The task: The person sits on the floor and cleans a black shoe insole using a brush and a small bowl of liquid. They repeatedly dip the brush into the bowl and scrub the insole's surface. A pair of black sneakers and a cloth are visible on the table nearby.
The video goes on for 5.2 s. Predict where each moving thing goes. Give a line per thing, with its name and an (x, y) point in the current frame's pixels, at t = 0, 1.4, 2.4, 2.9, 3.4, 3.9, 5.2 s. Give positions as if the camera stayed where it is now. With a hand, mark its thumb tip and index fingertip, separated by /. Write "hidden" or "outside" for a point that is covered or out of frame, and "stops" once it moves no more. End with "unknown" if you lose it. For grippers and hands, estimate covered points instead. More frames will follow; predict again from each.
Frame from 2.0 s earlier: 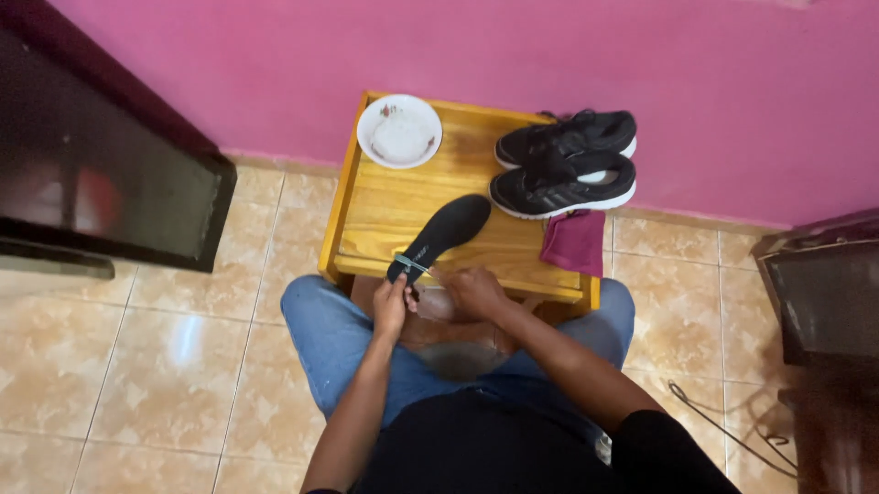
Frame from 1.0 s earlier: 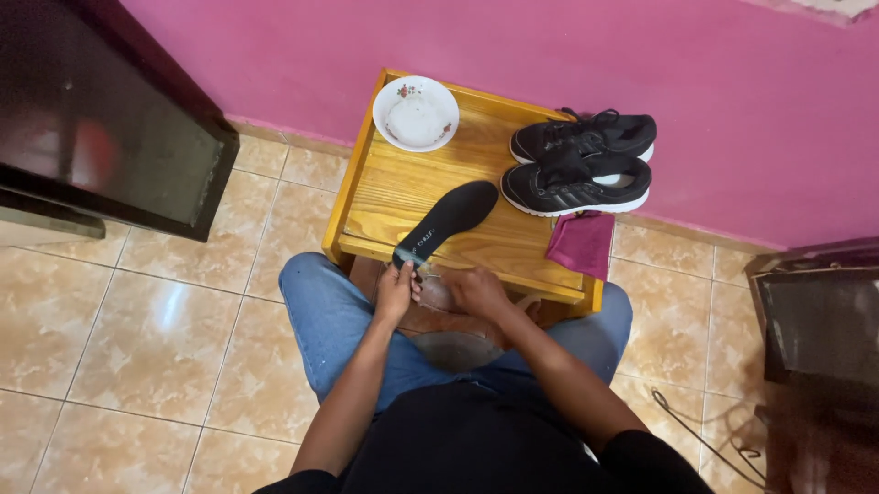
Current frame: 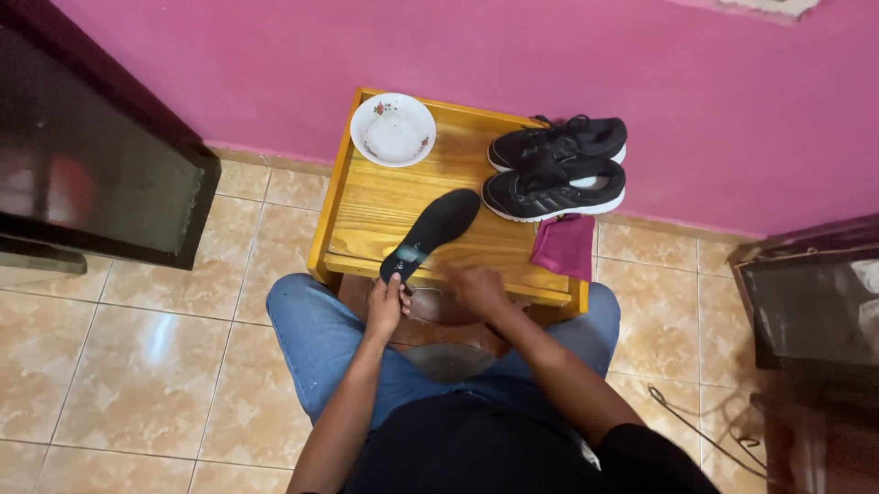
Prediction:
black shoe insole: (431, 233) (438, 263) (422, 257) stops
green and white toothbrush: (429, 265) (472, 231) (439, 256) (454, 235) (462, 236) (463, 227) (443, 250)
left hand: (395, 274)/(403, 288) (422, 315)/(423, 323) (409, 301)/(415, 317) stops
right hand: (451, 281)/(444, 270) (479, 245)/(476, 242) (452, 271)/(444, 264) (461, 259)/(450, 235) (474, 255)/(465, 245) (479, 246)/(468, 242) (453, 267)/(440, 251)

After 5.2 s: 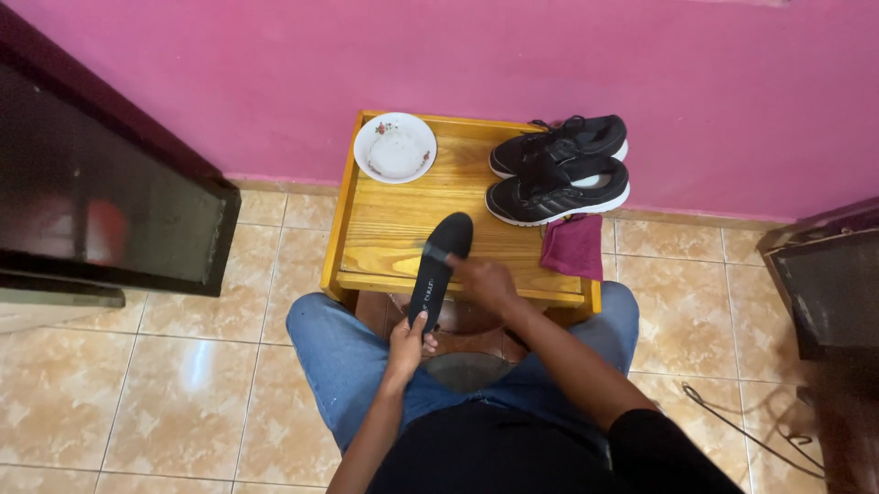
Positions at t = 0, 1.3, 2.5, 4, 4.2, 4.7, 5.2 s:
green and white toothbrush: (450, 261) (453, 280) (465, 258) (474, 241) (471, 244) (455, 267) (473, 231)
right hand: (461, 277)/(447, 262) (469, 291)/(455, 280) (483, 275)/(466, 259) (491, 261)/(481, 253) (481, 264)/(476, 260) (473, 284)/(462, 273) (486, 252)/(480, 244)

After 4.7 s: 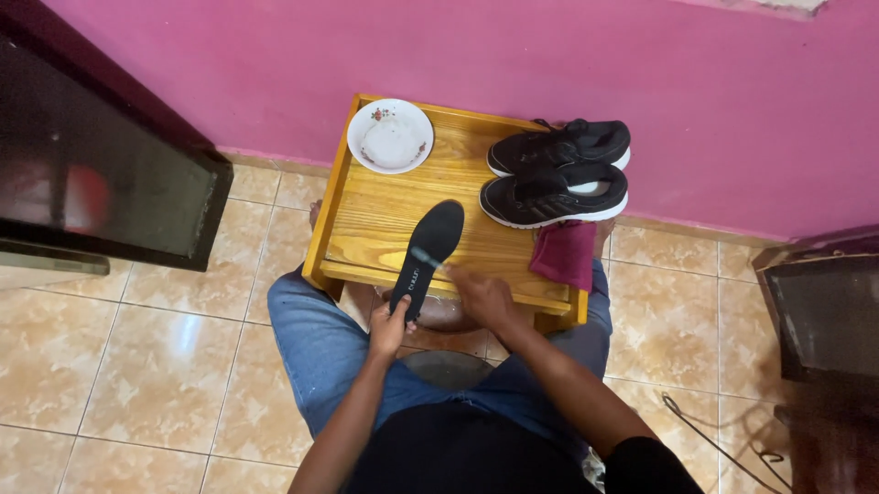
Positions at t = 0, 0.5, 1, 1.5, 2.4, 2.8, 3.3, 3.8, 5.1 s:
green and white toothbrush: (441, 266) (464, 231) (458, 249) (478, 234) (463, 247) (443, 256) (473, 240) (445, 271) (452, 257)
left hand: (407, 298)/(412, 318) (408, 298)/(413, 317) (407, 299)/(413, 316) (408, 298)/(413, 318) (407, 299)/(416, 319) (406, 299)/(412, 319) (407, 298)/(414, 316) (407, 296)/(415, 315) (397, 291)/(399, 303)
right hand: (458, 285)/(448, 273) (474, 253)/(470, 244) (473, 266)/(460, 253) (494, 256)/(483, 242) (474, 265)/(463, 245) (460, 269)/(442, 255) (485, 264)/(483, 262) (453, 289)/(448, 274) (464, 277)/(465, 282)

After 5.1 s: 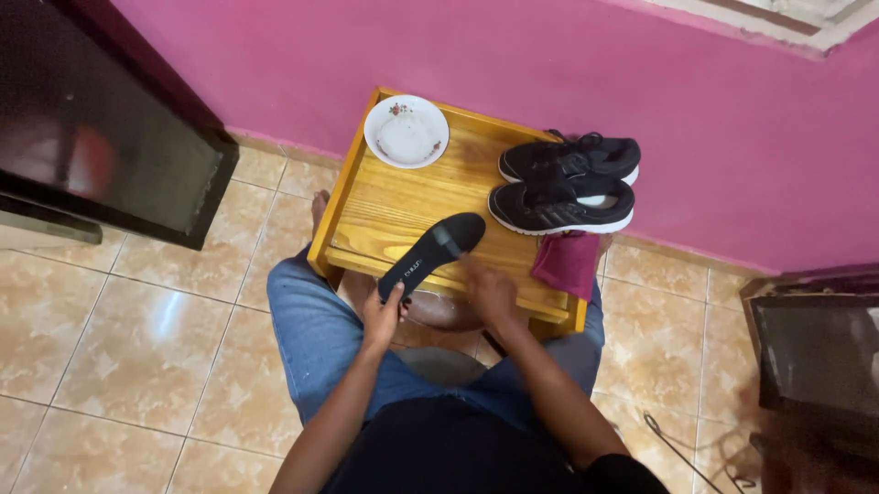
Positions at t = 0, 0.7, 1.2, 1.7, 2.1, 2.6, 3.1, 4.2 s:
green and white toothbrush: (459, 254) (452, 251) (423, 275) (426, 272) (420, 289) (418, 275) (430, 269) (430, 266)
left hand: (401, 283)/(402, 295) (399, 286)/(399, 298) (395, 288)/(397, 296) (395, 288)/(398, 297) (397, 287)/(400, 296) (398, 286)/(401, 298) (391, 284)/(393, 280) (393, 287)/(397, 284)
right hand: (469, 275)/(469, 280) (468, 275)/(465, 273) (447, 299)/(444, 299) (452, 291)/(448, 293) (442, 308)/(445, 311) (437, 298)/(440, 302) (452, 290)/(445, 281) (453, 286)/(450, 288)

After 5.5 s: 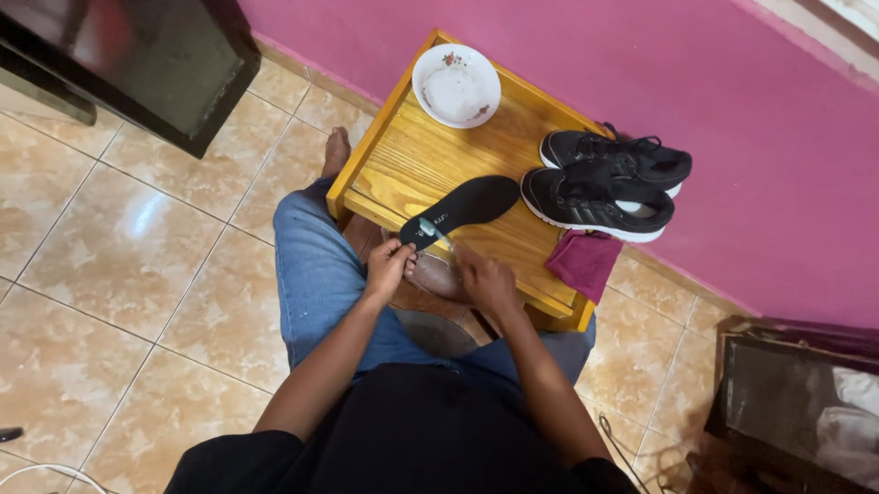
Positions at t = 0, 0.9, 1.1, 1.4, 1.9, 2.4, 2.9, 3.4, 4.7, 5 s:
green and white toothbrush: (442, 239) (477, 225) (444, 247) (464, 233) (461, 237) (510, 202) (474, 230) (495, 227) (486, 230) (482, 231)
left hand: (414, 247)/(413, 256) (413, 247)/(413, 256) (414, 245)/(417, 256) (420, 248)/(422, 259) (422, 247)/(422, 259) (429, 255)/(427, 265) (431, 261)/(431, 269) (426, 262)/(428, 275) unknown
right hand: (460, 263)/(454, 254) (491, 255)/(488, 258) (461, 270)/(456, 266) (480, 257)/(476, 253) (473, 254)/(474, 252) (526, 224)/(529, 243) (483, 249)/(475, 235) (501, 246)/(497, 243) (498, 255)/(494, 238) (494, 259)/(489, 237)

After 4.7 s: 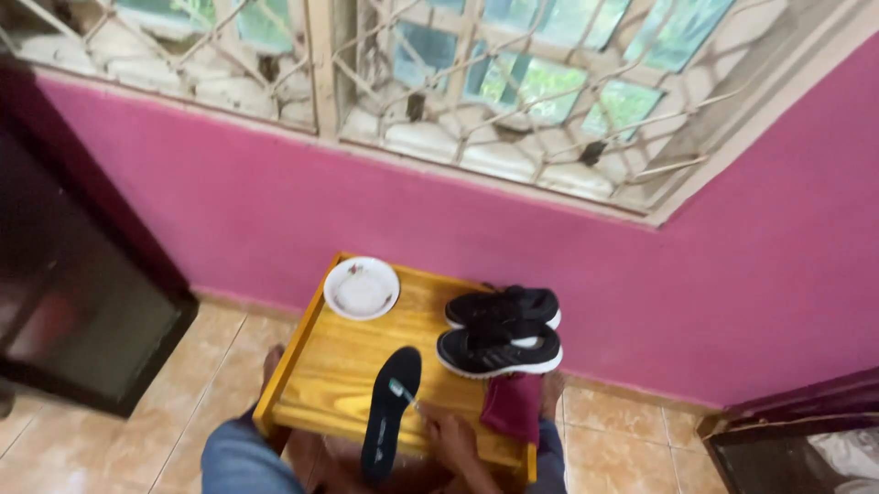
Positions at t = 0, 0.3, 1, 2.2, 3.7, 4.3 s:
green and white toothbrush: (411, 399) (408, 402) (410, 398) (400, 403) (415, 405) (435, 391)
right hand: (427, 421)/(421, 404) (426, 425)/(416, 405) (429, 422)/(421, 401) (413, 420)/(404, 402) (429, 421)/(415, 408) (447, 421)/(443, 413)

